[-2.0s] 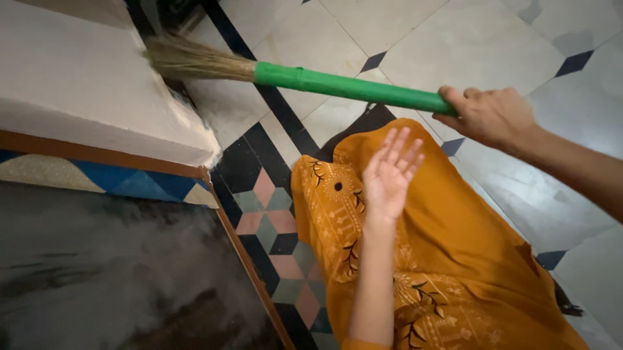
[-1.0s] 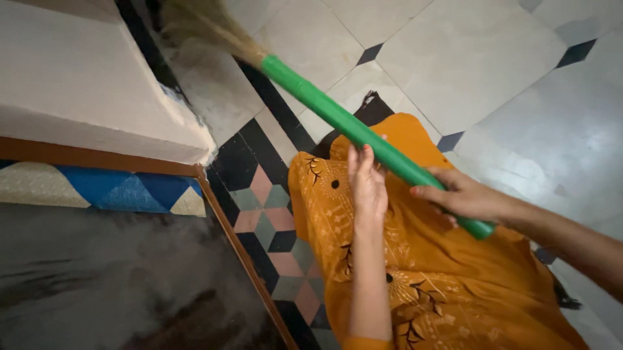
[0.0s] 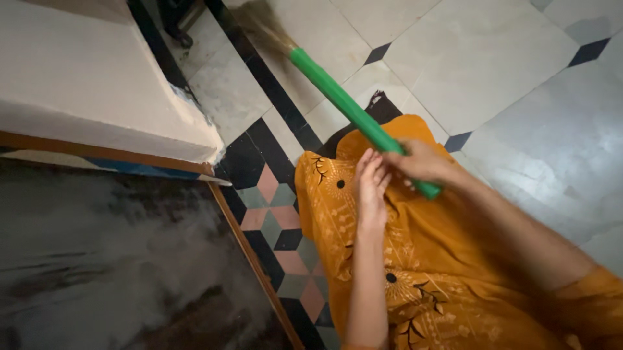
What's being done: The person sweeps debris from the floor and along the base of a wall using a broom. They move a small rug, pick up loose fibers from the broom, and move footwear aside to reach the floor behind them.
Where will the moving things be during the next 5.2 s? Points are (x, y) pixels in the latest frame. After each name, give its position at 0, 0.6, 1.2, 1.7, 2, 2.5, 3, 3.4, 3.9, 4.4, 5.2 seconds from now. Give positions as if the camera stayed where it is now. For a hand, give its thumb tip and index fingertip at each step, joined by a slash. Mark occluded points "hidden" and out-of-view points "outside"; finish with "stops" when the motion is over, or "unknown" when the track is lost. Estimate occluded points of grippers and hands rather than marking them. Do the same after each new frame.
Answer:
grass broom with green handle: (316, 77) (378, 81) (374, 73) (326, 94) (276, 98) (323, 83) (376, 117) (415, 128) (467, 152) (481, 146) (469, 136)
left hand: (375, 160)/(371, 150) (379, 181)/(367, 160) (389, 182)/(365, 162) (387, 208)/(369, 193) (388, 211)/(376, 188) (352, 146)/(333, 136) (292, 115)/(302, 113) (320, 129)/(327, 126) (396, 151)/(386, 138) (219, 122)/(213, 117) (182, 93)/(181, 89)
right hand: (385, 156)/(385, 154) (354, 233)/(357, 194) (389, 162)/(389, 149) (340, 166)/(346, 141) (343, 172)/(332, 133) (432, 154)/(406, 118) (533, 113)/(525, 108) (442, 138)/(434, 98) (342, 158)/(339, 123) (374, 148)/(357, 116) (371, 140)/(358, 111)

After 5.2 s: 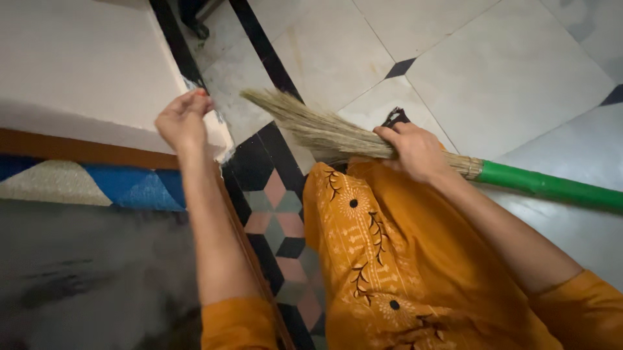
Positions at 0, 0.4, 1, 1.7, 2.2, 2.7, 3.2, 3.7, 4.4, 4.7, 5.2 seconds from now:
grass broom with green handle: (492, 172) (499, 158) (495, 155) (515, 172) (517, 170) (522, 163) (506, 162) (497, 166) (505, 170) (502, 171) (499, 176)
left hand: (200, 95)/(199, 91) (156, 99)/(157, 99) (205, 98)/(191, 92) (263, 101)/(263, 99) (244, 98)/(254, 103) (230, 113)/(232, 113) (216, 109)/(210, 101) (187, 109)/(155, 91) (239, 121)/(199, 108) (354, 158)/(329, 144) (392, 174)/(375, 167)
right hand: (389, 161)/(378, 130) (401, 143)/(398, 113) (401, 142)/(397, 110) (408, 159)/(404, 127) (407, 155)/(403, 124) (414, 146)/(412, 117) (407, 147)/(401, 118) (400, 154)/(395, 123) (403, 157)/(397, 124) (392, 157)/(388, 125) (387, 162)/(375, 129)

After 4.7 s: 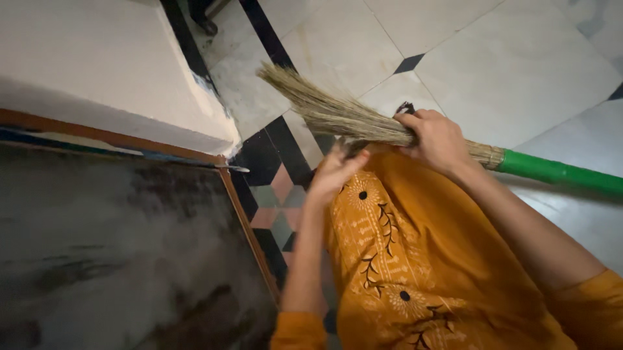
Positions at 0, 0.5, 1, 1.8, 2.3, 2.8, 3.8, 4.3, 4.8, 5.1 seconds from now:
grass broom with green handle: (511, 162) (509, 167) (478, 171) (339, 104) (329, 106) (304, 141) (288, 73) (312, 78) (365, 123) (315, 82)
left hand: (363, 151)/(337, 139) (401, 166)/(383, 162) (362, 147)/(360, 141) (272, 147)/(261, 131) (374, 154)/(361, 145) (362, 164)/(361, 158) (348, 137)/(348, 127) (356, 136)/(360, 129) (357, 165)/(363, 157) (368, 164)/(375, 156)
right hand: (401, 150)/(398, 118) (397, 154)/(385, 122) (454, 207)/(451, 131) (451, 183)/(467, 171) (439, 195)/(442, 169) (390, 199)/(396, 189) (362, 139)/(366, 153) (383, 130)/(393, 140) (423, 154)/(440, 144) (386, 131)/(402, 129)

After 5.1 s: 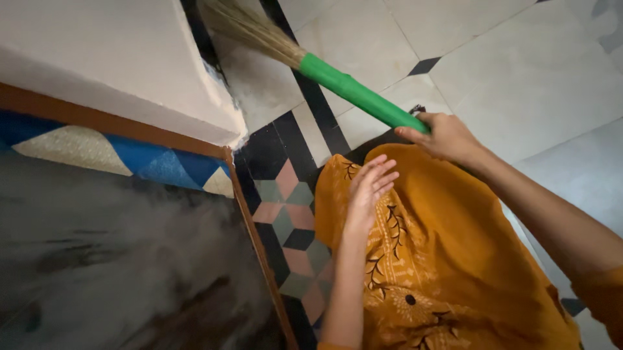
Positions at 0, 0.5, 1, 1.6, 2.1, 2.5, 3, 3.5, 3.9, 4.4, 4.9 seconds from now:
grass broom with green handle: (329, 78) (390, 74) (337, 65) (361, 75) (337, 81) (322, 80) (450, 34) (457, 73) (539, 75) outside (577, 217)
left hand: (378, 164)/(384, 156) (406, 178)/(412, 168) (372, 183)/(377, 174) (428, 215)/(395, 176) (437, 224)/(388, 176) (438, 221)/(418, 189) (447, 219)/(430, 184) (426, 224)/(428, 191) (397, 245)/(377, 208) (477, 194)/(466, 205) (332, 149)/(328, 171)
right hand: (399, 132)/(414, 130) (427, 132)/(438, 133) (369, 138)/(377, 129) (385, 139)/(383, 140) (374, 154)/(374, 151) (391, 167)/(381, 143) (467, 146)/(476, 109) (444, 151)/(455, 137) (447, 142)/(460, 137) (584, 311)/(602, 319) (498, 206)/(524, 196)

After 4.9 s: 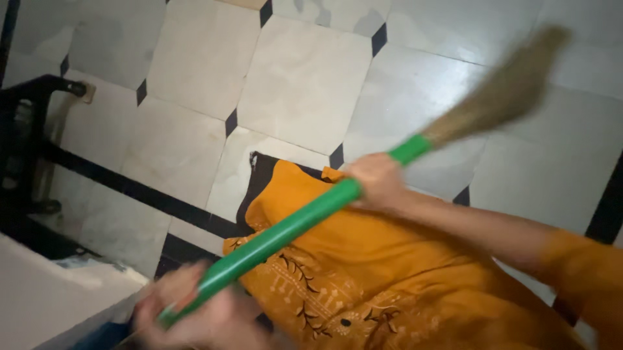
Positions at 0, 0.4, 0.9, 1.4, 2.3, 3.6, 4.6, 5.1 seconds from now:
grass broom with green handle: (380, 169) (354, 146) (494, 235) (471, 150) (388, 121) outside outside outside
left hand: (160, 290)/(176, 306) (132, 314)/(142, 311) (323, 215)/(322, 220) (247, 279)/(259, 280) (279, 278)/(283, 280) (566, 226)/(555, 192) (495, 187)/(484, 166) (491, 175)/(477, 148)
right hand: (342, 195)/(348, 176) (307, 202)/(309, 178) (456, 244)/(465, 222) (408, 163)/(430, 154) (353, 142)/(363, 135) outside/(617, 97) (523, 63)/(552, 15) (508, 104)/(531, 56)

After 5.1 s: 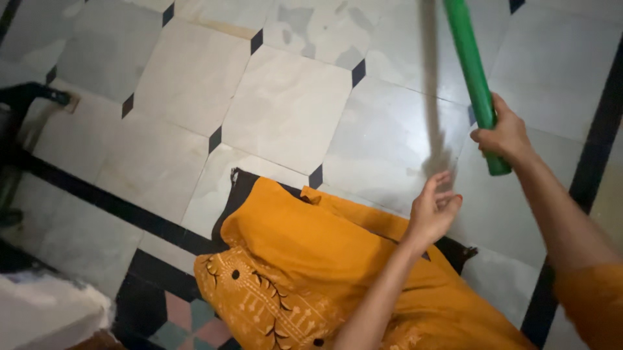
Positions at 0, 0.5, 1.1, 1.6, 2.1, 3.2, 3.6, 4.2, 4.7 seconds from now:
grass broom with green handle: (459, 19) (394, 38) (454, 19) (351, 67) (387, 30) (364, 36) (415, 90) (283, 109) (79, 79)
left hand: (460, 196)/(449, 171) (428, 188)/(410, 170) (431, 192)/(425, 177) (398, 186)/(395, 183) (407, 192)/(411, 182) (384, 214)/(354, 180) (353, 222)/(347, 187) (154, 234)/(158, 227) outside
right hand: (477, 134)/(496, 94) (411, 166)/(428, 122) (444, 142)/(455, 110) (400, 184)/(403, 143) (418, 168)/(427, 125) (374, 187)/(379, 149) (354, 205)/(359, 181) (298, 151)/(284, 107) (80, 139)/(53, 116)

